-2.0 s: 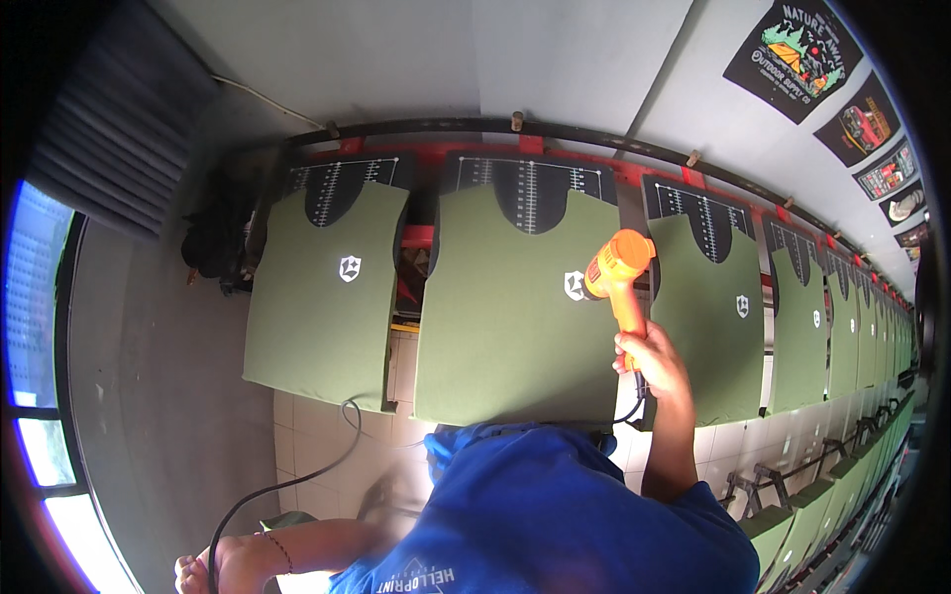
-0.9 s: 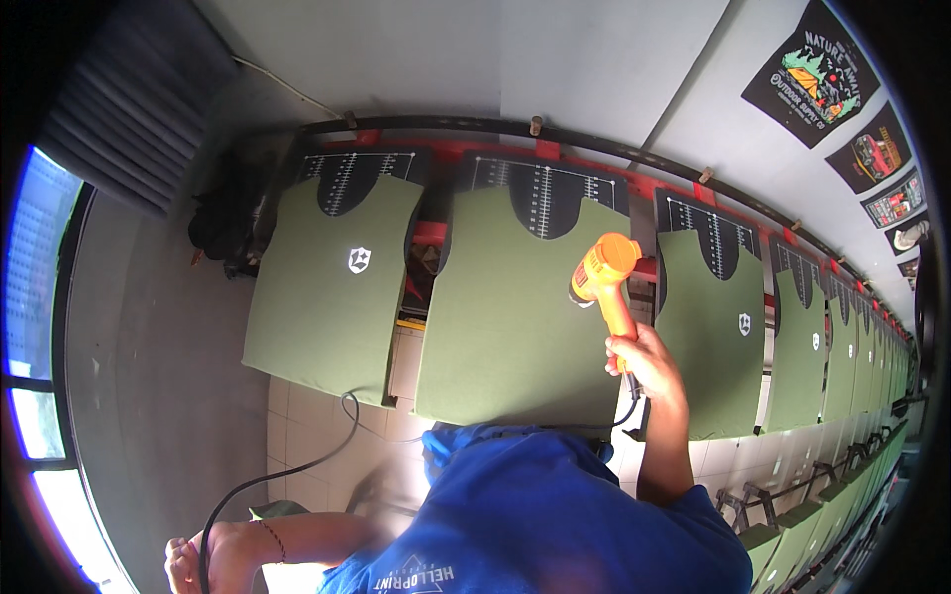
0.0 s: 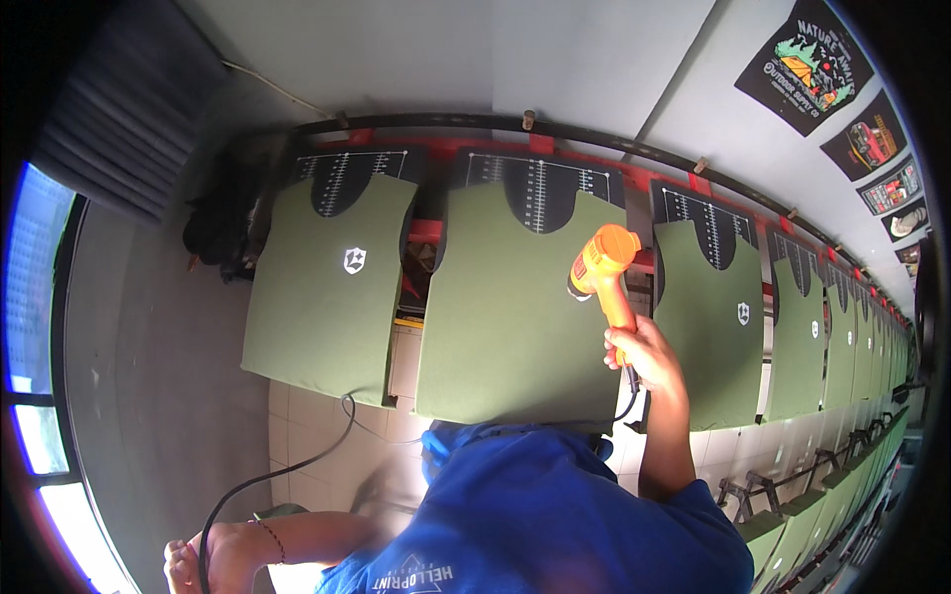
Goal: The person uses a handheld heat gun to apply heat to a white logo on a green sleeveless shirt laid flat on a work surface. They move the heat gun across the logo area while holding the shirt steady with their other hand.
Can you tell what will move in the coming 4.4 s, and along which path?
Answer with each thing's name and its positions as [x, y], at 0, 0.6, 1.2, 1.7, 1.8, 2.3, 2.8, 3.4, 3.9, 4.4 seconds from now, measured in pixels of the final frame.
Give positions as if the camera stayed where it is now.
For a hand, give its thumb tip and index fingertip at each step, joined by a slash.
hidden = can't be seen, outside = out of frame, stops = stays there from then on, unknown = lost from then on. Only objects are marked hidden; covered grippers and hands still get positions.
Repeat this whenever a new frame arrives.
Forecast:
orange heat gun: [606, 272] [623, 263] [404, 251] [333, 226] [333, 225] [338, 225] [332, 227] [328, 237] [335, 242] [341, 247]
black power cord: [267, 477] [249, 463] [169, 453] [136, 419] [135, 414] [130, 369] stops
left hand: outside/[184, 568] [166, 582]/[159, 539] [112, 516]/[103, 483] [94, 481]/[84, 454] [92, 479]/[82, 453] [84, 449]/[76, 419] [81, 441]/[74, 409] [81, 441]/[74, 410] [80, 440]/[75, 409] [85, 443]/[84, 409]
right hand: [608, 331]/[610, 329] [618, 318]/[618, 319] [411, 307]/[414, 299] [328, 275]/[340, 278] [330, 272]/[342, 276] [331, 276]/[342, 276] [327, 276]/[337, 278] [322, 291]/[334, 292] [328, 297]/[341, 297] [334, 304]/[346, 299]

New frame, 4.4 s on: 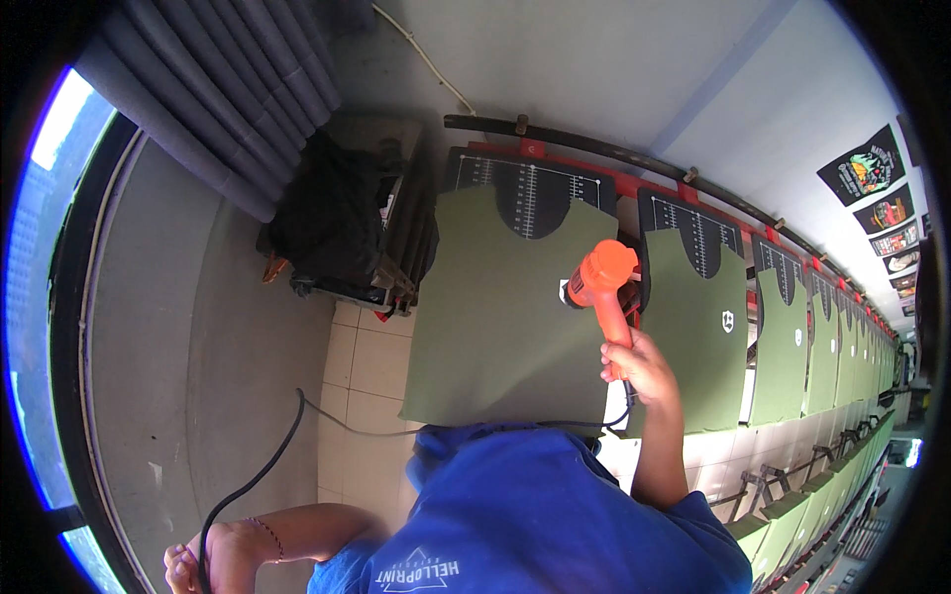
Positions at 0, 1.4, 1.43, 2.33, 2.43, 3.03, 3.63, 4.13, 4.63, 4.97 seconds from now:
orange heat gun: [603, 284] [606, 273] [605, 272] [605, 259] [606, 259] [614, 266] [615, 281] [601, 283] [486, 297] outside
black power cord: [262, 474] [261, 470] [260, 471] [262, 470] [262, 471] [261, 470] [270, 499] outside outside outside
left hand: outside/[179, 571] outside/[176, 589] outside/[176, 589] outside/[179, 569] outside/[179, 576] outside/[174, 568] outside/[189, 587] outside outside outside
right hand: [604, 346]/[603, 339] [605, 332]/[604, 329] [605, 331]/[605, 328] [601, 318]/[601, 318] [604, 319]/[604, 318] [612, 324]/[611, 323] [618, 339]/[616, 336] [622, 330]/[620, 324] [531, 350]/[515, 327] outside

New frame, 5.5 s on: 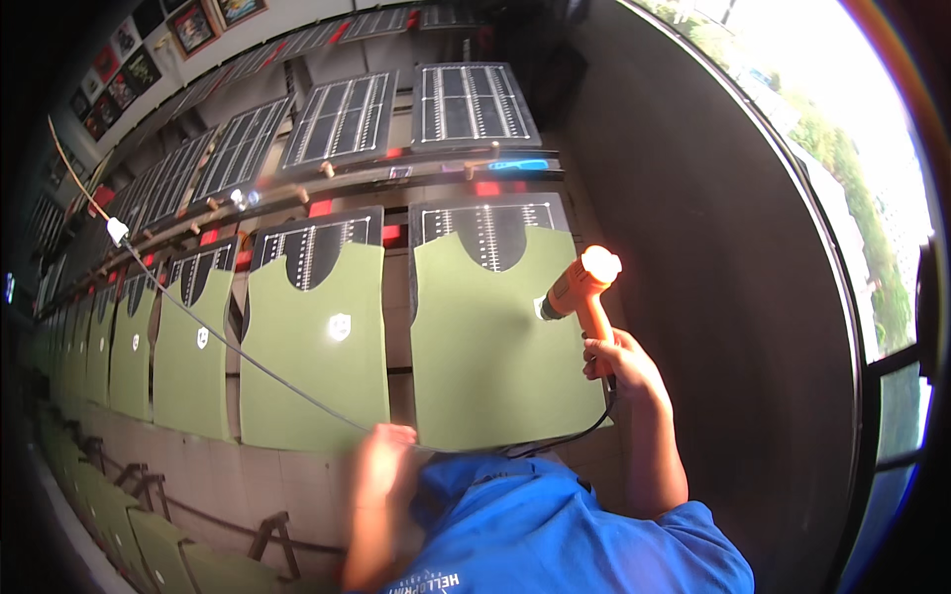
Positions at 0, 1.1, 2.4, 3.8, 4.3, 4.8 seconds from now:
orange heat gun: [584, 293] [565, 281] [577, 286] [578, 296] [568, 290] [562, 286]
black power cord: [364, 429] [331, 408] stops
left hand: [382, 428]/[398, 433] [334, 401]/[334, 410] stops
right hand: [588, 344]/[586, 342] [576, 333]/[570, 323] [587, 340]/[583, 329] [591, 356]/[586, 344] [582, 351]/[578, 339] [577, 342]/[573, 331]

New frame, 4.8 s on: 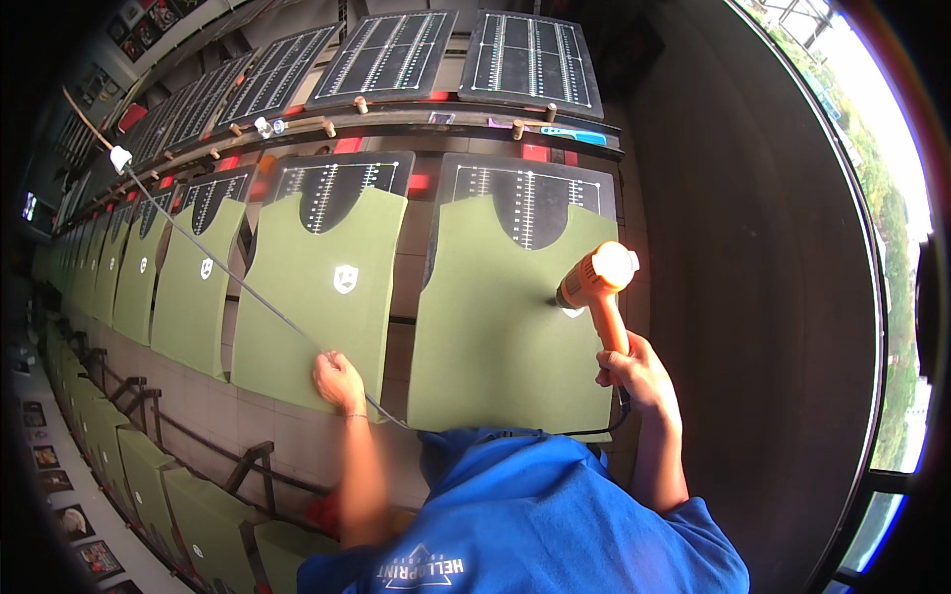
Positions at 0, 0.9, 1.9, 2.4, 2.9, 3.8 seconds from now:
orange heat gun: [599, 288] [619, 299] [608, 284] [351, 311] [321, 245] [331, 248]
black power cord: [327, 356] [327, 357] [296, 386] [226, 407] [212, 377] [188, 333]
left hand: [334, 353]/[332, 361] [333, 352]/[332, 361] [303, 382]/[307, 385] [240, 411]/[241, 410] [222, 383]/[223, 387] [191, 330]/[192, 336]
right hand: [600, 357]/[598, 341] [616, 367]/[615, 359] [599, 353]/[598, 342] [361, 381]/[372, 365] [310, 302]/[328, 298] [315, 309]/[329, 303]

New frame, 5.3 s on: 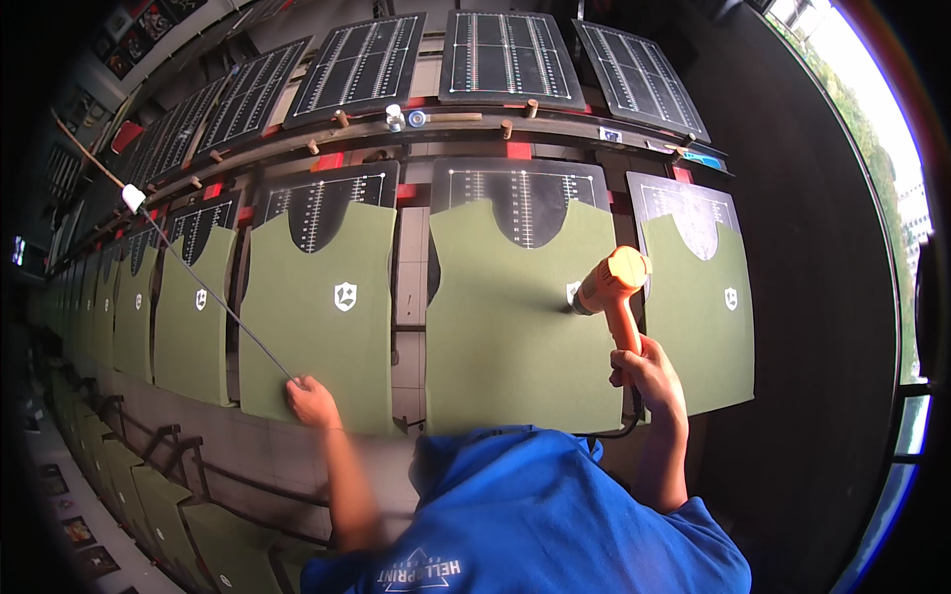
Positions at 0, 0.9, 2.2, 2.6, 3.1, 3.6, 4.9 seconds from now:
orange heat gun: [612, 291] [628, 281] [621, 269] [625, 277] [624, 298] [610, 273] [324, 277]
black power cord: [296, 382] [296, 380] [295, 381] [295, 380] [296, 377] [279, 394] [178, 371]
left hand: [304, 378]/[300, 382] [304, 378]/[300, 382] [304, 377]/[299, 383] [304, 378]/[298, 382] [298, 373]/[298, 378] [289, 397]/[297, 396] [180, 366]/[177, 376]
right hand: [614, 355]/[614, 349] [624, 344]/[626, 342] [615, 331]/[617, 329] [621, 338]/[623, 338] [623, 362]/[624, 356] [605, 338]/[602, 333] [319, 322]/[331, 328]

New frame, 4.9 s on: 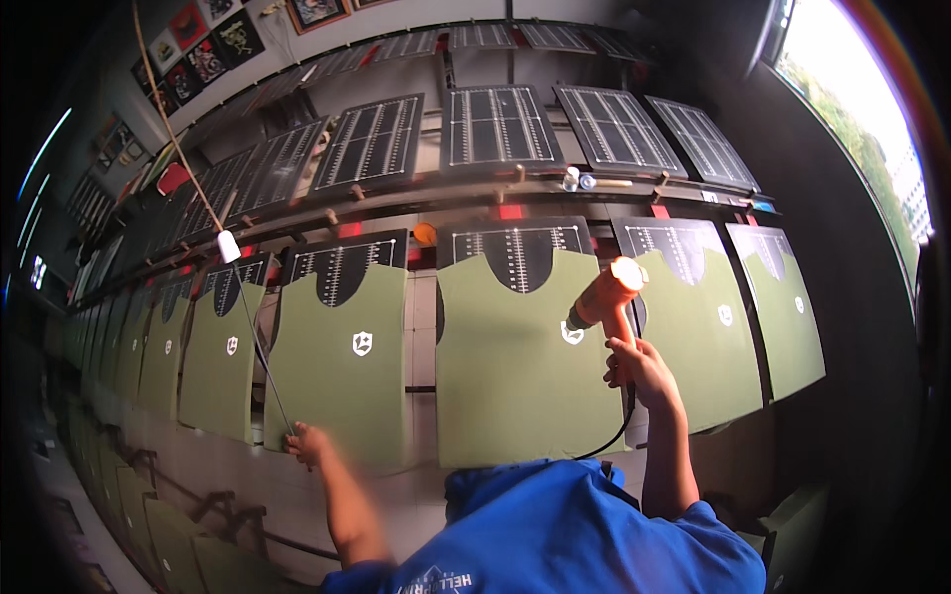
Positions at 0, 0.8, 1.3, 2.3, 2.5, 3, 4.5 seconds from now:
orange heat gun: [611, 300] [593, 301] [594, 299] [605, 303] [598, 308] [607, 308] [588, 312]
right hand: [613, 338]/[608, 347] [593, 349]/[596, 355] [595, 345]/[599, 353] [606, 351]/[610, 356] [603, 357]/[605, 360] [609, 356]/[614, 364] [597, 362]/[600, 365]

